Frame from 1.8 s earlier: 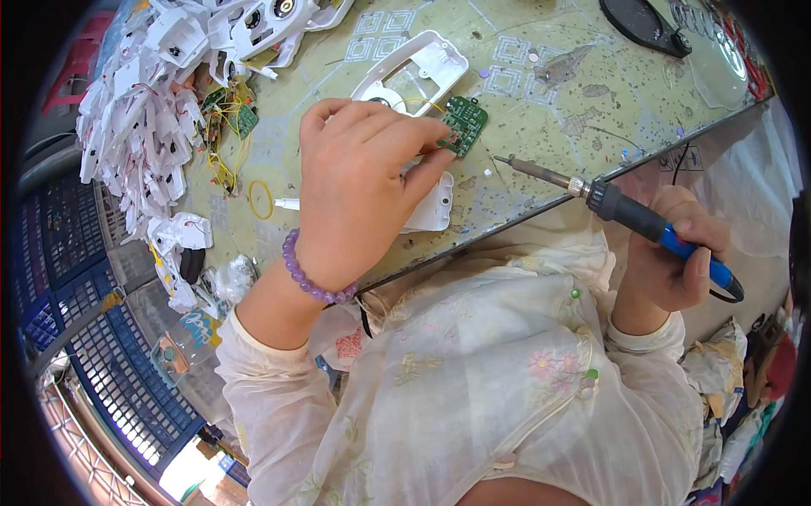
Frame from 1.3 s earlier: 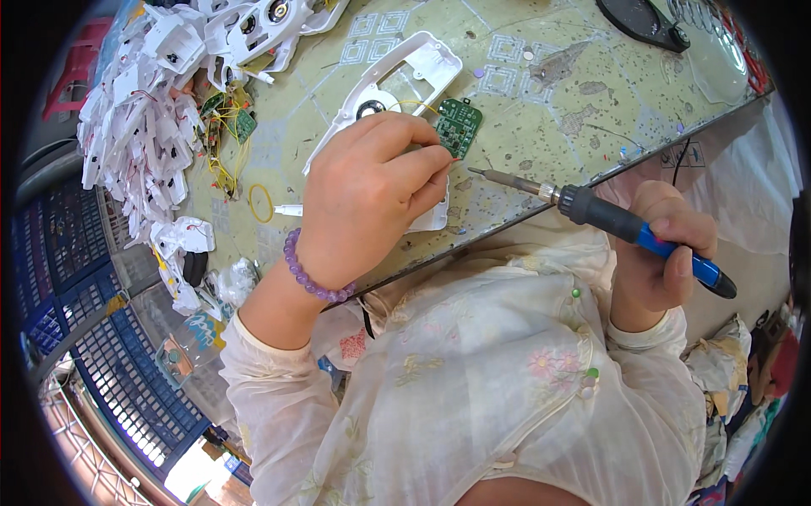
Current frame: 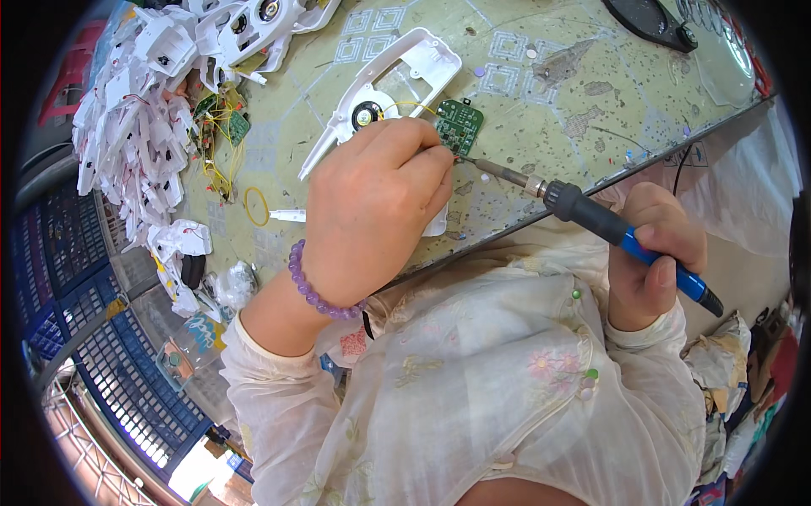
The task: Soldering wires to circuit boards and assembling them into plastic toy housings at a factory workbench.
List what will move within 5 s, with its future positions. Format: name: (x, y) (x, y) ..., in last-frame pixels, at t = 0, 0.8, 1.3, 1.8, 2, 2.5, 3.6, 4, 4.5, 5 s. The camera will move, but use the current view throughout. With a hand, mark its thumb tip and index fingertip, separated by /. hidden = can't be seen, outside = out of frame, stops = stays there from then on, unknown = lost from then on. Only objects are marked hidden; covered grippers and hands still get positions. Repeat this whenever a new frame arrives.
white front housing with speaker: (393, 86) (393, 86) (399, 89) (411, 74) (384, 60) (349, 191) (378, 358) hidden hidden hidden
small green circuit board: (457, 126) (457, 126) (457, 126) (433, 132) (415, 141) hidden hidden hidden hidden hidden
white back housing with battery box: (432, 220) (432, 220) (432, 220) (432, 220) (432, 220) (337, 221) (391, 377) hidden hidden hidden
white front housing with speaker: hidden outside outside outside outside outside outside outside outside (420, 86)
small green circuit board: hidden hidden hidden hidden hidden hidden hidden hidden (448, 17) (374, 213)
left hand: (438, 169)/(440, 160) (442, 169)/(441, 163) (365, 109)/(362, 76) (412, 78)/(387, 54) (369, 52)/(357, 42) (351, 218)/(326, 189) (377, 397)/(391, 336) (370, 297)/(363, 298) (384, 321)/(388, 309) (390, 231)/(394, 177)

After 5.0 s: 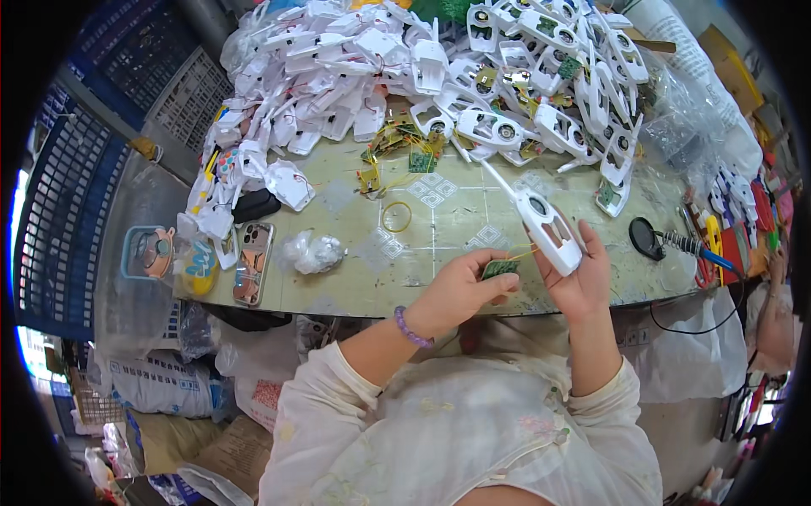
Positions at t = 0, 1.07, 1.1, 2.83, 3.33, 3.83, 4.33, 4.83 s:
white front housing with speaker: (547, 228) (540, 209) (536, 202) (539, 211) stops
small green circuit board: (499, 269) (486, 203) (485, 205) (497, 218) (531, 240) (545, 250) stops
white back housing with battery box: hidden hidden hidden (504, 278) (507, 284) (531, 285) (533, 283) (523, 281)
left hand: (514, 279)/(515, 259) (499, 217)/(481, 197) (497, 218)/(480, 198) (480, 276)/(502, 268) (507, 277)/(509, 269) (528, 265)/(527, 259) (532, 271)/(532, 264) (521, 268)/(521, 262)
right hand: (585, 224)/(550, 208) (499, 277)/(512, 262) (497, 279)/(510, 264) (515, 231)/(501, 216) (537, 249)/(542, 238) (555, 260)/(560, 251) (544, 272)/(548, 270) (550, 262)/(559, 241)

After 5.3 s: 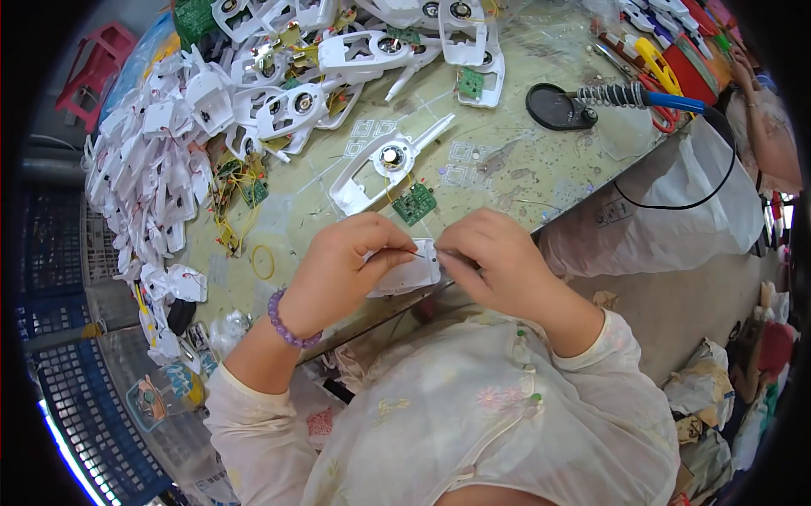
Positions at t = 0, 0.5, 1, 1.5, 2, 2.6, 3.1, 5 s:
blue-handled soldering iron: (642, 97) (657, 96) (712, 204) (579, 206) (533, 223) (516, 257) (481, 267) (480, 268)
white back housing with battery box: (405, 272) (405, 248) (390, 274) (391, 288) (409, 267) stops
left hand: (406, 262)/(409, 249) (404, 237)/(402, 230) (391, 240)/(394, 232) (399, 254)/(399, 248) (394, 229)/(392, 222) (405, 227)/(405, 219) stops
right hand: (456, 244)/(458, 232) (695, 95)/(690, 89) (750, 279)/(734, 253) (648, 261)/(640, 220) (600, 262)/(597, 224) (575, 302)/(580, 266) (519, 322)/(534, 293) (518, 312)/(530, 290)

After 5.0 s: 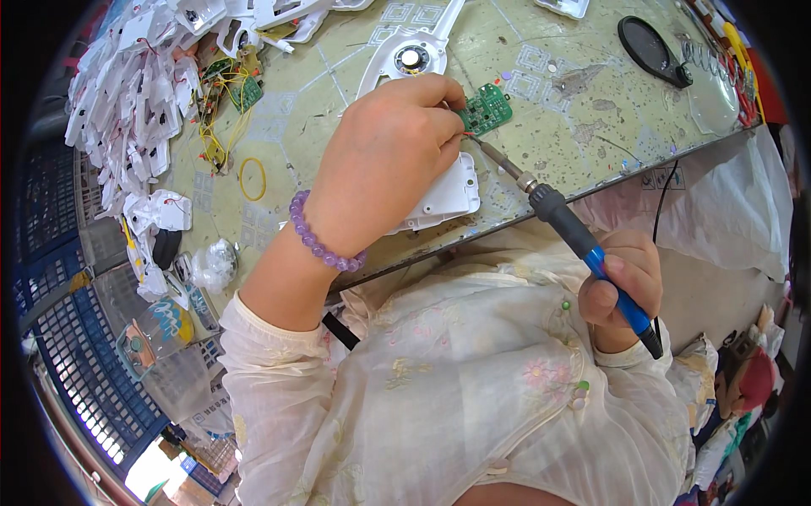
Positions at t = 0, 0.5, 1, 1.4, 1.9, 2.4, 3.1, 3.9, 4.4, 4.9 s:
blue-handled soldering iron: (561, 220) (564, 222) (578, 226) (605, 221) (601, 216) (597, 213) (587, 203) (582, 197) stops
right hand: (581, 282)/(608, 261) (581, 287)/(608, 263) (602, 302)/(624, 266) (635, 294)/(655, 258) (633, 285)/(652, 254) (624, 277)/(645, 247) (610, 264)/(632, 236) (609, 252)/(626, 227) stops

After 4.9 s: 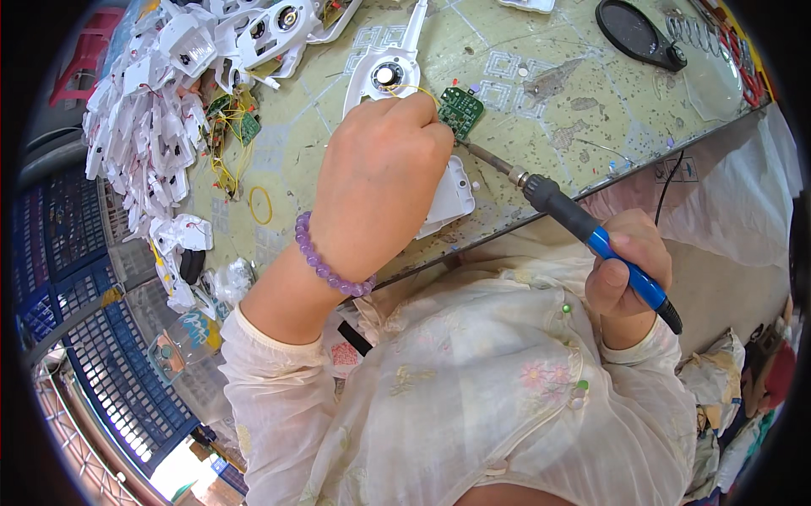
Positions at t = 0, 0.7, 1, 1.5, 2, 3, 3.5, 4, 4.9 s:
blue-handled soldering iron: (560, 207) (574, 215) (603, 210) (714, 217) (626, 249) (581, 197) (575, 190) stops
left hand: (428, 150)/(424, 154) (430, 150)/(425, 156) (430, 147)/(427, 151) (441, 143)/(432, 135) (438, 137)/(431, 136) (443, 138)/(442, 129) stops
right hand: (595, 265)/(612, 239) (607, 277)/(625, 245) (640, 277)/(660, 239) (744, 285)/(750, 237) (682, 274)/(689, 234) (646, 247)/(650, 211) (635, 236)/(640, 202) stops

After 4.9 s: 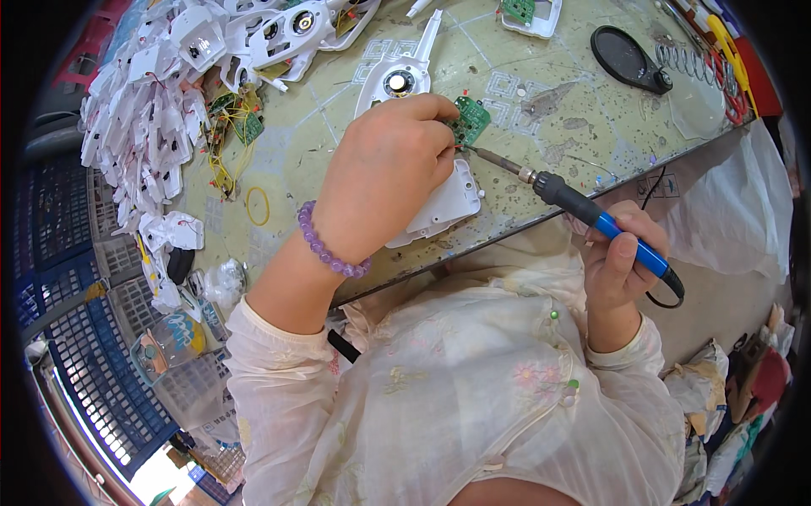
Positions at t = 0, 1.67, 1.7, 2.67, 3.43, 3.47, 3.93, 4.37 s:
blue-handled soldering iron: (568, 200) (734, 77) (732, 76) (737, 88) stops
white front housing with speaker: (395, 86) (395, 86) (395, 86) (395, 86) (386, 66) (384, 66) (342, 123) (348, 177)
small green circuit board: (469, 121) (476, 117) (474, 116) (459, 126) (442, 103) (438, 101) (413, 148) (380, 247)
white back housing with battery box: (441, 206) (441, 206) (441, 206) (441, 206) (441, 206) (393, 207) (358, 225) (393, 186)
left hand: (445, 150)/(443, 144) (452, 141)/(450, 140) (450, 141)/(448, 141) (421, 158)/(421, 139) (355, 58)/(349, 45) (353, 59)/(346, 45) (312, 134)/(292, 110) (328, 173)/(310, 156)

